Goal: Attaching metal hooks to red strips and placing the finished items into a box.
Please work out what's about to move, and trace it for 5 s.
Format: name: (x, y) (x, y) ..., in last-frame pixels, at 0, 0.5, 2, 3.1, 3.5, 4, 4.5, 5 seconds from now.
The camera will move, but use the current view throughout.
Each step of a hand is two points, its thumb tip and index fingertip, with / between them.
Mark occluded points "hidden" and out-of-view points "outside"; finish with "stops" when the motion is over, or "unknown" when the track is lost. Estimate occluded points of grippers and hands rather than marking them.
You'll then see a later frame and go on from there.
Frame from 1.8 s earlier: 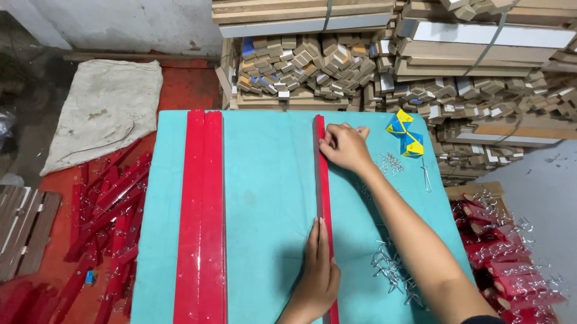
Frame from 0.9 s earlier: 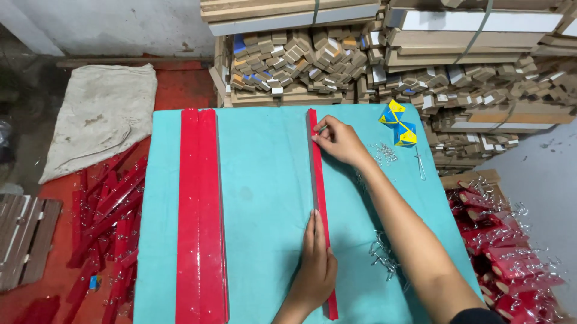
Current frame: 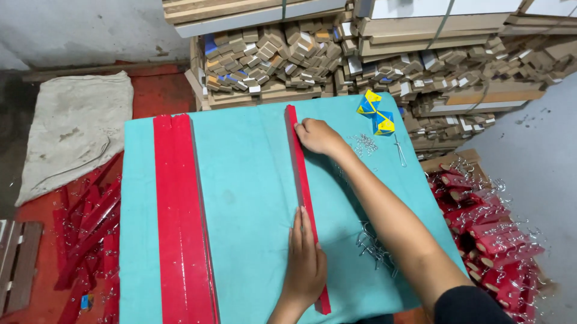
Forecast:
red strip: (307, 207) (300, 192) (302, 188) (299, 187) (298, 186) (306, 183) (429, 189) (520, 182)
small screw eye: hidden hidden hidden hidden hidden (316, 113) (451, 113) (541, 121)
left hand: (315, 247)/(306, 212) (309, 228)/(303, 189) (328, 276)/(301, 228) (326, 277)/(301, 230) (321, 277)/(300, 226) (316, 294)/(297, 234) (426, 286)/(405, 218) (500, 265)/(494, 206)
right hand: (295, 124)/(304, 137) (339, 155)/(339, 155) (318, 258)/(318, 259) (314, 260)/(319, 257) (312, 252)/(310, 253) (321, 263)/(315, 258) (417, 259)/(414, 258) (511, 248)/(501, 241)

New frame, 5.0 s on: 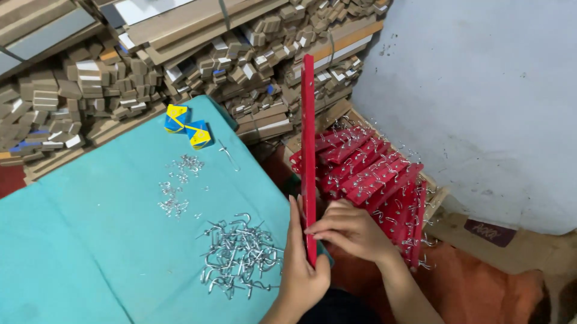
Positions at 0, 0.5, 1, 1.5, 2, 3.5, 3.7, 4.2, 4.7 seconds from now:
red strip: (309, 162) (347, 142) (352, 139) (355, 134) (355, 136) (240, 209) (181, 250) (115, 256) (98, 276)
small screw eye: (312, 88) (350, 72) (352, 75) hidden hidden hidden hidden hidden (68, 209)
metal screw hook: hidden hidden hidden hidden hidden hidden hidden (237, 220) outside
left hand: (317, 254)/(292, 198) (353, 226)/(331, 171) (361, 222)/(338, 168) (368, 204)/(346, 164) (360, 219)/(343, 164) (271, 300)/(243, 247) outside/(167, 303) outside/(119, 316) outside
right hand: (317, 235)/(308, 232) (355, 208)/(345, 201) (360, 201)/(353, 191) (356, 194)/(368, 199) (355, 201)/(355, 195) (264, 278)/(251, 259) (255, 232)/(247, 214) (260, 203)/(262, 202) outside/(165, 315)

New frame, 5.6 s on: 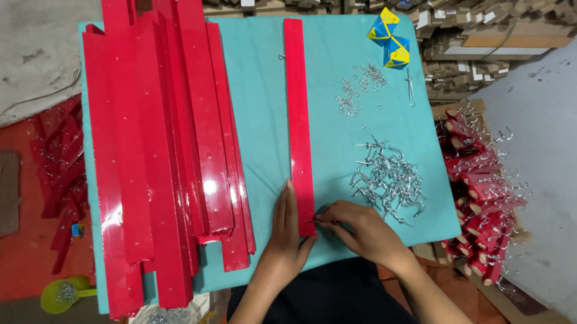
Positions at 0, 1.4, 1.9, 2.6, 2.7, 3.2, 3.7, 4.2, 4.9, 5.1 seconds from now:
metal screw hook: (316, 221) (325, 203) stops
metal screw hook: hidden hidden (393, 118) (331, 154) (336, 160) (323, 141) (319, 146) (319, 141) hidden hidden
left hand: (319, 232)/(292, 189) (326, 238)/(302, 185) (340, 256)/(307, 181) (313, 198)/(321, 199) (320, 203)/(332, 200) (307, 198)/(302, 170) (304, 196)/(298, 167) (304, 194)/(299, 165) (326, 203)/(317, 161) (329, 205)/(316, 162)
right hand: (325, 224)/(319, 224) (376, 154)/(380, 145) (385, 144)/(395, 152) (338, 218)/(323, 178) (332, 211)/(314, 178) (322, 167)/(320, 168) (327, 169)/(319, 168) (324, 165)/(320, 168) (313, 179)/(312, 174) (316, 181)/(311, 172)

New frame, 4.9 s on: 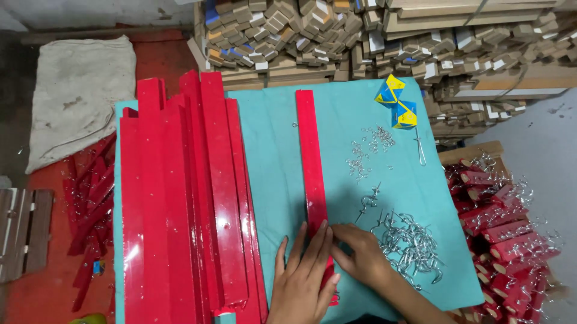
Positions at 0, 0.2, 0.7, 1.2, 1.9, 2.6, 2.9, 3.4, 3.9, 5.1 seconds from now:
metal screw hook: hidden hidden hidden (371, 202) (372, 229) (361, 234) (360, 234) (352, 235) (355, 265) (330, 190)
metal screw hook: hidden hidden hidden hidden hidden (347, 232) (346, 233) (331, 237) (340, 252) (310, 236)
left hand: (341, 274)/(330, 232) (344, 275)/(330, 232) (344, 271)/(332, 230) (351, 297)/(326, 243) (345, 274)/(334, 233) (346, 243)/(336, 214) (342, 240)/(345, 226) (348, 249)/(347, 240) (346, 265)/(347, 264) (318, 245)/(318, 246)
right hand: (327, 242)/(326, 236) (330, 243)/(325, 233) (326, 241)/(332, 239) (374, 205)/(373, 209) (389, 230)/(387, 233) (360, 241)/(363, 234) (362, 238)/(358, 225) (363, 246)/(343, 235) (362, 270)/(355, 269) (333, 186)/(340, 185)

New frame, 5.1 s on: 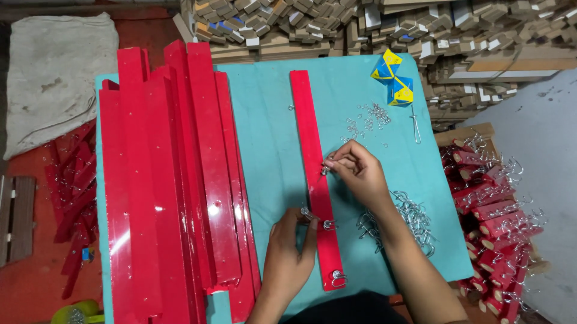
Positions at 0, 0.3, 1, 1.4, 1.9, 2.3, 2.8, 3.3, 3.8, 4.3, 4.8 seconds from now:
metal screw hook: (325, 167) (325, 163) (329, 160) (326, 163) (327, 163) (323, 166) (326, 175) (325, 181) (320, 177) (314, 182) (314, 182)
metal screw hook: (306, 212) (306, 212) (298, 210) (296, 206) (293, 200) (289, 201) (293, 213) (290, 222) (280, 209) (287, 195) (309, 178)
left hand: (314, 221)/(313, 222) (314, 222)/(314, 221) (307, 219)/(307, 219) (304, 217)/(305, 216) (298, 211)/(296, 213) (295, 210)/(293, 211) (294, 212)/(291, 215) (294, 218)/(291, 220) (287, 216)/(288, 216) (291, 204)/(290, 206) (331, 176)/(325, 181)
right hand: (329, 163)/(335, 163) (335, 158)/(335, 159) (336, 155)/(340, 160) (335, 161)/(329, 162) (334, 161)/(338, 170) (324, 162)/(338, 156) (325, 172)/(316, 179) (320, 175)/(321, 189) (318, 174)/(317, 186) (319, 189)/(323, 193) (313, 189)/(310, 177)

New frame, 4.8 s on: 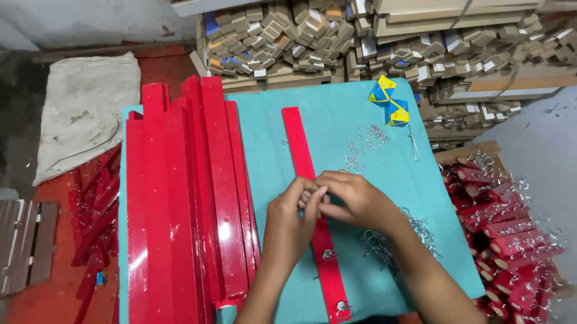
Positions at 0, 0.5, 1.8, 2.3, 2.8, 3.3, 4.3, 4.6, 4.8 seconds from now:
red strip: (317, 221) (317, 221) (314, 210) (314, 209) (314, 212) (315, 213) (314, 203) (307, 195) (306, 190)
metal screw hook: (308, 193) (317, 142) hidden hidden hidden hidden (302, 150) hidden hidden
metal screw hook: hidden hidden hidden hidden (384, 190) (346, 178) (314, 115) (298, 152) (294, 161)
left hand: (328, 191)/(322, 195) (290, 163)/(290, 145) (289, 190)/(300, 147) (292, 192)/(301, 147) (297, 193)/(301, 148) (295, 191)/(300, 148) (305, 193)/(299, 146) (299, 170)/(285, 144) (294, 169)/(294, 159)
right hand: (313, 204)/(310, 193) (309, 145)/(305, 144) (303, 159)/(301, 152) (393, 226)/(403, 212) (378, 190)/(376, 187) (350, 175)/(342, 172) (320, 117)/(316, 112) (302, 155)/(303, 157) (295, 163)/(297, 158)

